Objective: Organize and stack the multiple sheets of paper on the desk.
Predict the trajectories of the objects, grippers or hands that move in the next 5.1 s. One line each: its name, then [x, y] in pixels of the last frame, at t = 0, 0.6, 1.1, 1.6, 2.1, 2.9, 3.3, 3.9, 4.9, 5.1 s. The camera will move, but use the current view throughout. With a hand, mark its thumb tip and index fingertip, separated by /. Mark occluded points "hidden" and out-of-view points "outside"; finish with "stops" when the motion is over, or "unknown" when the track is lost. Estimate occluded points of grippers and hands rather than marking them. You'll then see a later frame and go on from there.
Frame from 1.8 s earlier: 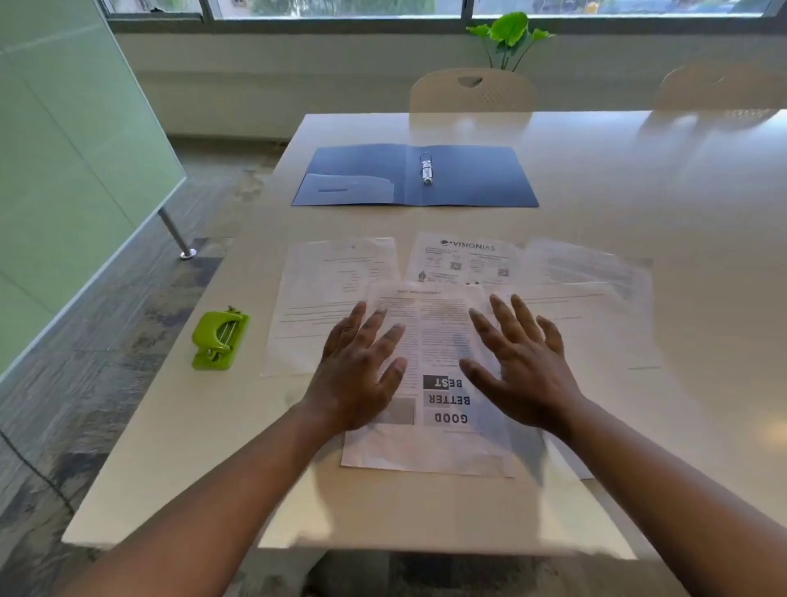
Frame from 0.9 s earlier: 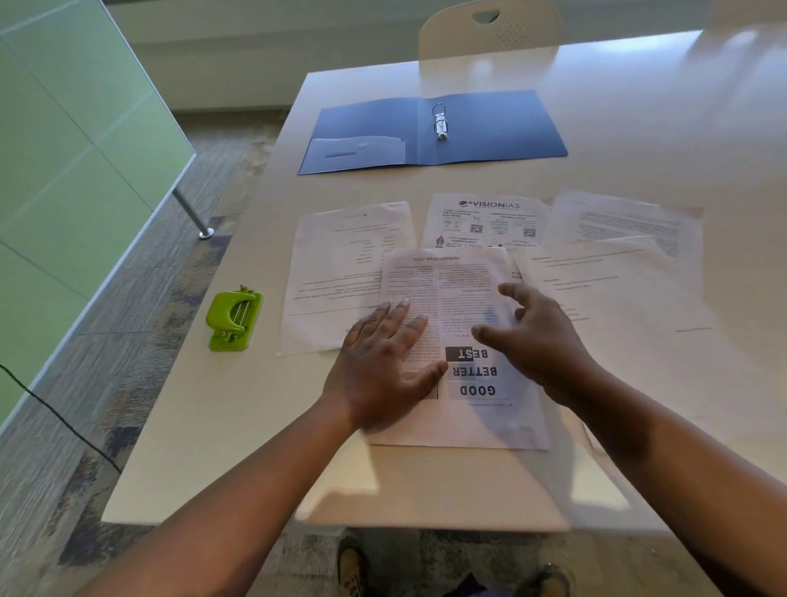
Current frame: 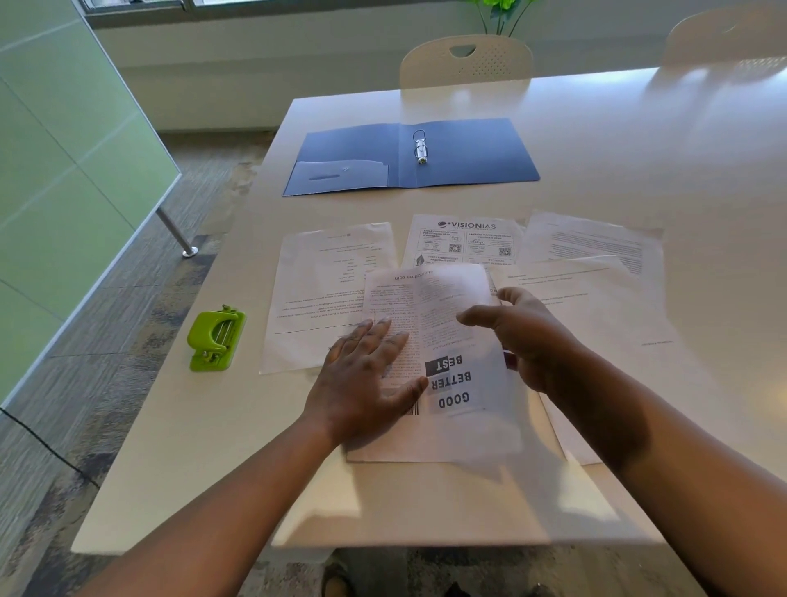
"GOOD BETTER BEST" printed sheet: [435, 359] [464, 346] [485, 323] [502, 229] [592, 269] [620, 314] [636, 289] [568, 215] [528, 86] [542, 120]
white sheet with sparse text: [609, 341] [609, 341] [609, 341] [609, 341] [609, 341] [655, 322] [674, 286] [593, 212] [635, 221] [652, 172]
left hand: [423, 376]/[402, 325] [406, 329]/[373, 266] [456, 255]/[444, 264] [429, 242]/[438, 248] [514, 321]/[514, 312] [549, 329]/[549, 332] [508, 277]/[508, 300] [465, 194]/[466, 212] [568, 310]/[521, 216] [591, 257]/[527, 205]
right hand: [459, 320]/[491, 290] [495, 281]/[488, 301] [486, 236]/[479, 249] [567, 254]/[599, 241] [650, 280]/[638, 284] [667, 331]/[659, 336] [686, 309]/[673, 316] [621, 229]/[591, 225] [544, 250]/[538, 235] [515, 244]/[510, 220]

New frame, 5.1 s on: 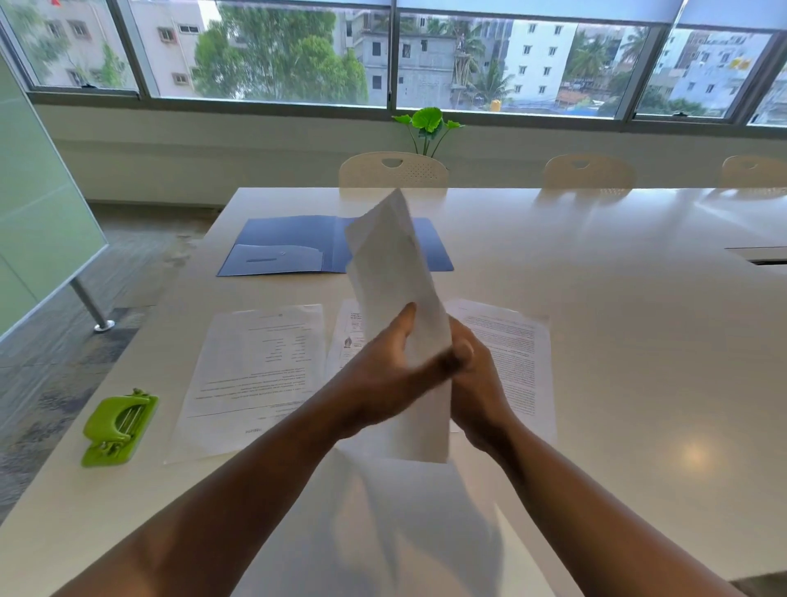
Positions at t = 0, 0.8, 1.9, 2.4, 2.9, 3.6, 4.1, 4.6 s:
"GOOD BETTER BEST" printed sheet: [428, 239] [473, 313] [469, 318] hidden hidden hidden hidden hidden
white sheet with sparse text: [400, 322] [342, 355] [363, 320] [379, 333] [387, 284] [398, 331] [380, 379] [383, 399]
left hand: [465, 345]/[426, 299] [318, 297]/[329, 306] [309, 299]/[312, 297] [328, 321]/[324, 312] [329, 279]/[319, 262] [364, 343]/[356, 322] [340, 361]/[342, 354] [343, 380]/[341, 375]
right hand: [414, 332]/[409, 313] [480, 325]/[466, 308] [462, 351]/[451, 330] [448, 337]/[422, 329] [444, 311]/[444, 292] [432, 346]/[435, 332] [501, 359]/[539, 349] [502, 396]/[546, 376]

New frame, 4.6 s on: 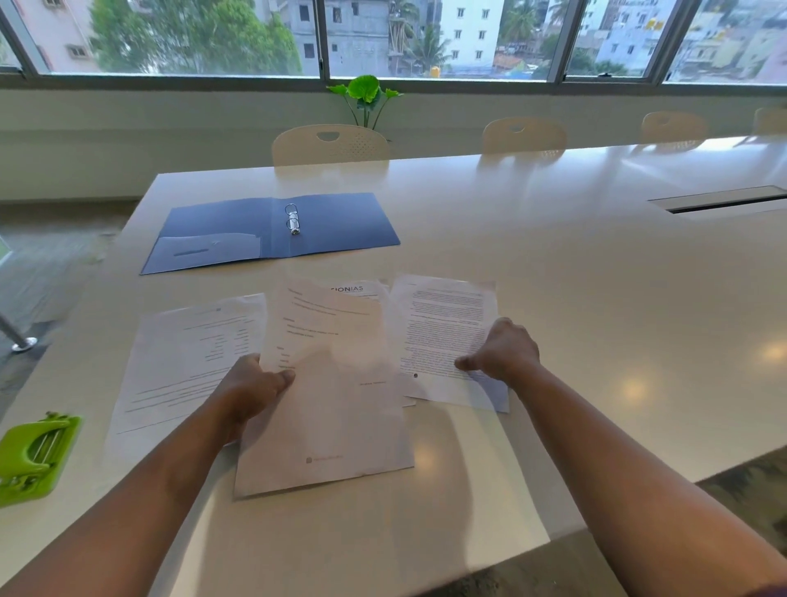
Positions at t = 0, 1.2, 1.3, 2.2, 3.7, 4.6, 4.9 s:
white sheet with sparse text: [327, 384] [335, 350] [353, 353] [308, 310] [247, 307] hidden hidden
white sheet with dense paragraphs: [448, 338] [456, 319] [473, 330] [398, 279] [355, 284] [323, 296] [326, 291]
left hand: [291, 370]/[289, 365] [296, 313]/[297, 325] [321, 310]/[325, 325] [263, 279]/[261, 290] [231, 305]/[229, 289] [307, 283]/[295, 265] [306, 278]/[297, 261]
right hand: [454, 364]/[494, 338] [506, 271]/[470, 270] [492, 264]/[453, 269] [438, 282]/[488, 249] [430, 284]/[424, 287] [382, 302]/[383, 276] [381, 298]/[380, 271]

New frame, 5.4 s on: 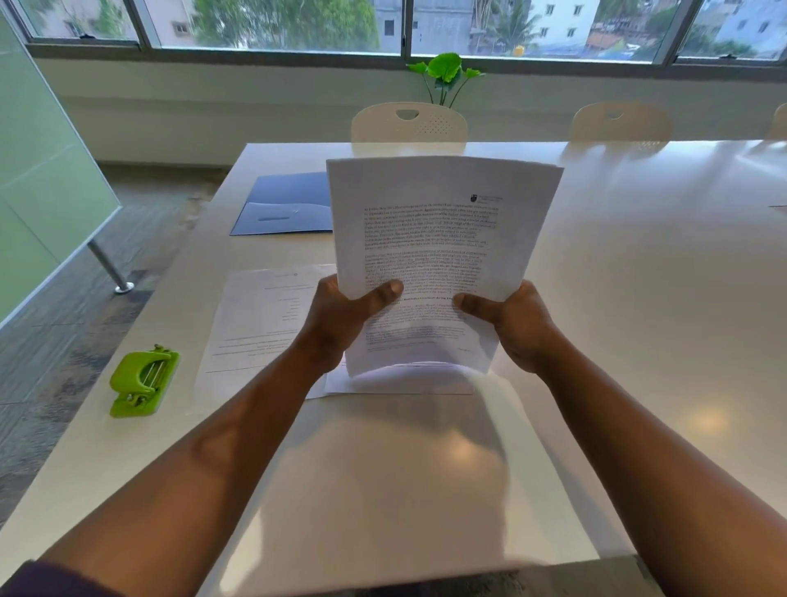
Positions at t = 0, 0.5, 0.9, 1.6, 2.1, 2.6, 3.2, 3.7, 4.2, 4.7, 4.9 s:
white sheet with dense paragraphs: [433, 268] [440, 269] [434, 265] [490, 286] [460, 321] [456, 322] [456, 322] [457, 322] [458, 323] [453, 296] [464, 288]
white resume sheet: [268, 327] [268, 327] [268, 327] [268, 327] [268, 327] [268, 327] [267, 332] [285, 329] [299, 291] [378, 309] [398, 313]
left hand: [400, 287]/[392, 263] [399, 308]/[397, 285] [392, 315]/[395, 293] [370, 329]/[337, 304] [374, 356]/[343, 328] [339, 319]/[308, 300] [288, 331]/[212, 309] [274, 324]/[229, 299] [288, 226]/[306, 230] [403, 249]/[409, 258] [431, 275]/[440, 276]
right hand: [456, 303]/[458, 274] [460, 308]/[460, 281] [463, 308]/[460, 287] [518, 306]/[519, 310] [488, 331]/[494, 332] [487, 332]/[493, 329] [485, 336]/[492, 330] [486, 337]/[494, 330] [488, 336]/[494, 330] [467, 319]/[457, 310] [445, 316]/[437, 306]

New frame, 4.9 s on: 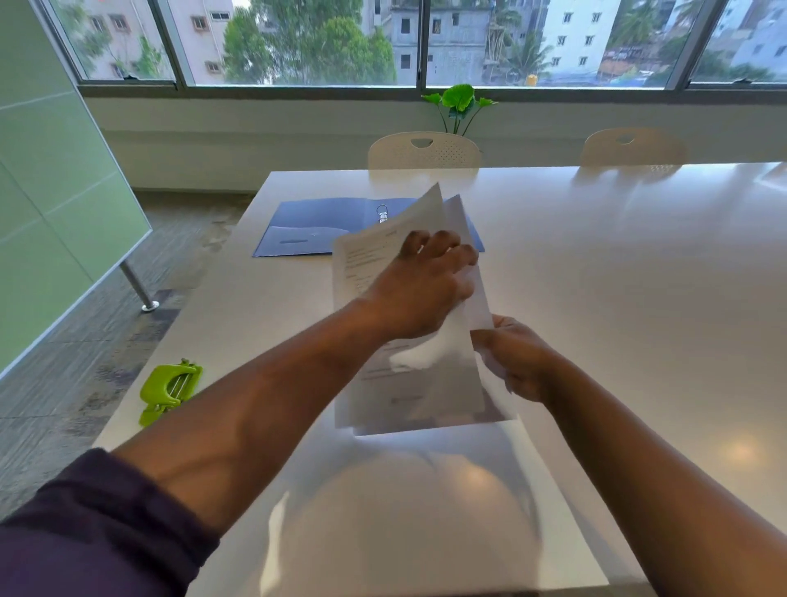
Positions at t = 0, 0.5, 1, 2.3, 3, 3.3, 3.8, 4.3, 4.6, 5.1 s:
white resume sheet: [406, 326] [402, 324] [433, 298] [428, 284] [437, 288] [439, 288] [460, 346] stops
VISION IAS sheet with QR codes: [392, 342] [392, 342] [392, 342] [392, 342] [392, 342] [392, 342] [392, 342] [378, 350] [384, 339] [381, 346]
left hand: [441, 295]/[450, 296] [454, 301]/[464, 285] [391, 262]/[315, 229] [355, 238]/[378, 243] [391, 306]/[392, 291] [396, 300]/[394, 285] [401, 344]/[387, 331] [390, 334]/[377, 332] [392, 332]/[381, 326] [346, 304]/[342, 296]
right hand: [455, 335]/[448, 325] [464, 308]/[447, 316] [481, 317]/[475, 305] [464, 298]/[462, 277] [458, 326]/[459, 301] [476, 306]/[470, 297] [493, 355]/[491, 343] [485, 359]/[488, 347] stops

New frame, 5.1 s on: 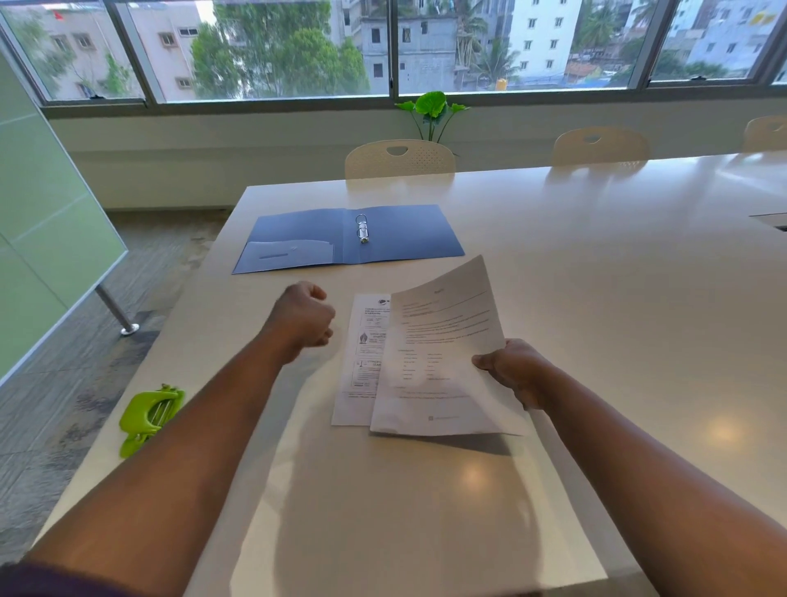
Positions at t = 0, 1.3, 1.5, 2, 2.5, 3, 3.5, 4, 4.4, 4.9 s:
white resume sheet: [443, 357] [443, 358] [447, 355] [492, 336] hidden hidden hidden hidden hidden hidden
VISION IAS sheet with QR codes: [366, 357] [361, 303] [359, 299] [407, 350] [418, 339] [408, 313] [410, 295] [413, 287] [412, 291] [383, 271]
left hand: [329, 317]/[324, 309] [347, 275]/[348, 270] [349, 262]/[354, 256] [361, 349]/[363, 340] [368, 344]/[371, 341] [357, 321]/[358, 311] [360, 292]/[357, 278] [365, 294]/[366, 281] [363, 309]/[365, 294] [345, 299]/[345, 289]
right hand: [473, 366]/[473, 354] [479, 360]/[479, 349] [478, 360]/[477, 349] [474, 360]/[472, 344] [487, 314]/[463, 323] [456, 329]/[446, 314] [443, 314]/[440, 294] [438, 320]/[436, 297] [437, 335]/[433, 309] [448, 335]/[443, 320]

